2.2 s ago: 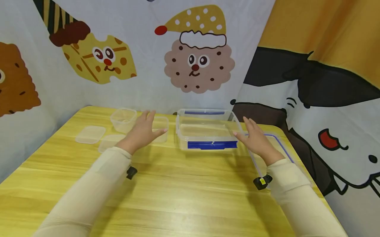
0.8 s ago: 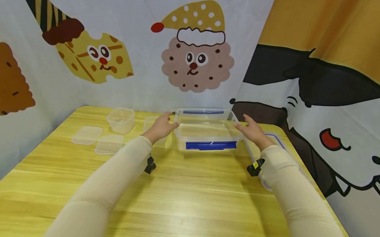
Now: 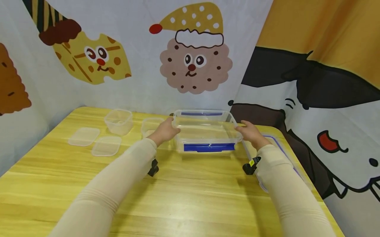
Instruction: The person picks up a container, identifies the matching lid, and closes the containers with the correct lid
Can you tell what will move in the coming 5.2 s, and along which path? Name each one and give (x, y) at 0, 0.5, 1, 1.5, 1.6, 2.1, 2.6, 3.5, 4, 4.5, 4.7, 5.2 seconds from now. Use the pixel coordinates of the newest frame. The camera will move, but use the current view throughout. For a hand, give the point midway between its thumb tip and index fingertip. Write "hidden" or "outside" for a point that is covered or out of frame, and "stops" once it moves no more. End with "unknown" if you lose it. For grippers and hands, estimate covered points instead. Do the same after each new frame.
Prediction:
large clear container with blue latches: (207, 132) (207, 132) (206, 132) (207, 133) (207, 132) (208, 133) (209, 133) (209, 138) (206, 143) (205, 150) (204, 152) (202, 156)
left hand: (177, 123) (176, 124) (176, 124) (176, 123) (176, 123) (177, 123) (175, 124) (173, 129) (170, 133) (167, 140) (165, 142) (164, 145)
right hand: (240, 124) (238, 128) (238, 130) (239, 130) (240, 130) (243, 131) (245, 131) (248, 136) (246, 144) (246, 150) (245, 152) (243, 157)

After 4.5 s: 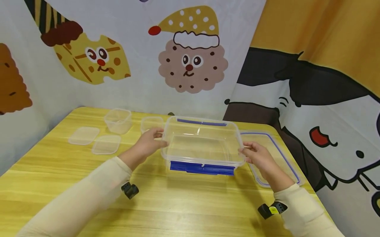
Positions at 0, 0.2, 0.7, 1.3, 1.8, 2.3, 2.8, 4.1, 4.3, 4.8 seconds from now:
large clear container with blue latches: (202, 146) (201, 148) (200, 152) (200, 154) stops
left hand: (166, 136) (165, 139) (164, 142) (165, 146) (165, 146) stops
right hand: (242, 146) (241, 148) (239, 152) (239, 154) (240, 155) (239, 154) (239, 154) (243, 152) (253, 149) (276, 151)

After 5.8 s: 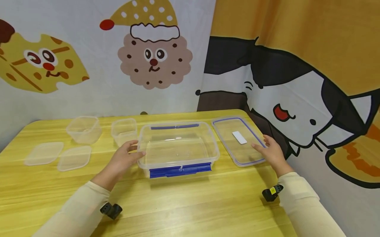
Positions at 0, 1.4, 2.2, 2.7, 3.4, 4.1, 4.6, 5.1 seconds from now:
large clear lid with blue seal: (240, 140) (241, 140) (241, 140) (241, 139) (242, 138) (243, 138) (244, 135) (244, 130)
right hand: (261, 139) (269, 152) (269, 150) (270, 151) (266, 152) (269, 150) (272, 148) (273, 142)

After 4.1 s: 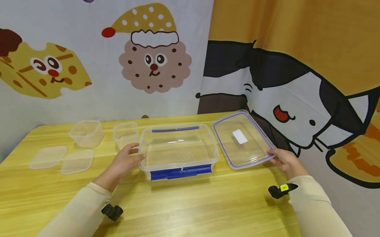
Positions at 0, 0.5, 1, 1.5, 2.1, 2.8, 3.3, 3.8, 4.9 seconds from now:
large clear lid with blue seal: (242, 139) (244, 136) (243, 132) (241, 126) (237, 118) (227, 107) (210, 112) (185, 125) (176, 131)
left hand: (142, 150) (142, 149) (140, 149) (134, 146) (125, 133) (125, 122) (136, 122) (140, 119) (141, 131)
right hand: (269, 151) (272, 149) (273, 143) (272, 137) (273, 127) (264, 120) (250, 122) (233, 129) (220, 139)

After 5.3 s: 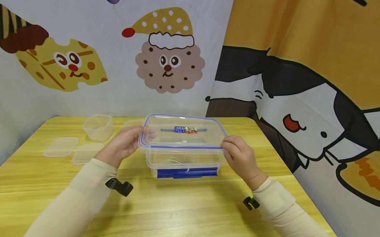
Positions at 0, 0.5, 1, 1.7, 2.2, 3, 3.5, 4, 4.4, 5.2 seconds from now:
large clear lid with blue seal: (184, 132) (184, 132) (183, 131) (183, 132) (183, 132) (185, 136) (186, 138) stops
left hand: (150, 129) (146, 127) (145, 127) (144, 128) (146, 128) (150, 133) (151, 135) stops
right hand: (225, 145) (225, 144) (227, 136) (225, 128) (220, 130) (220, 137) (221, 139) stops

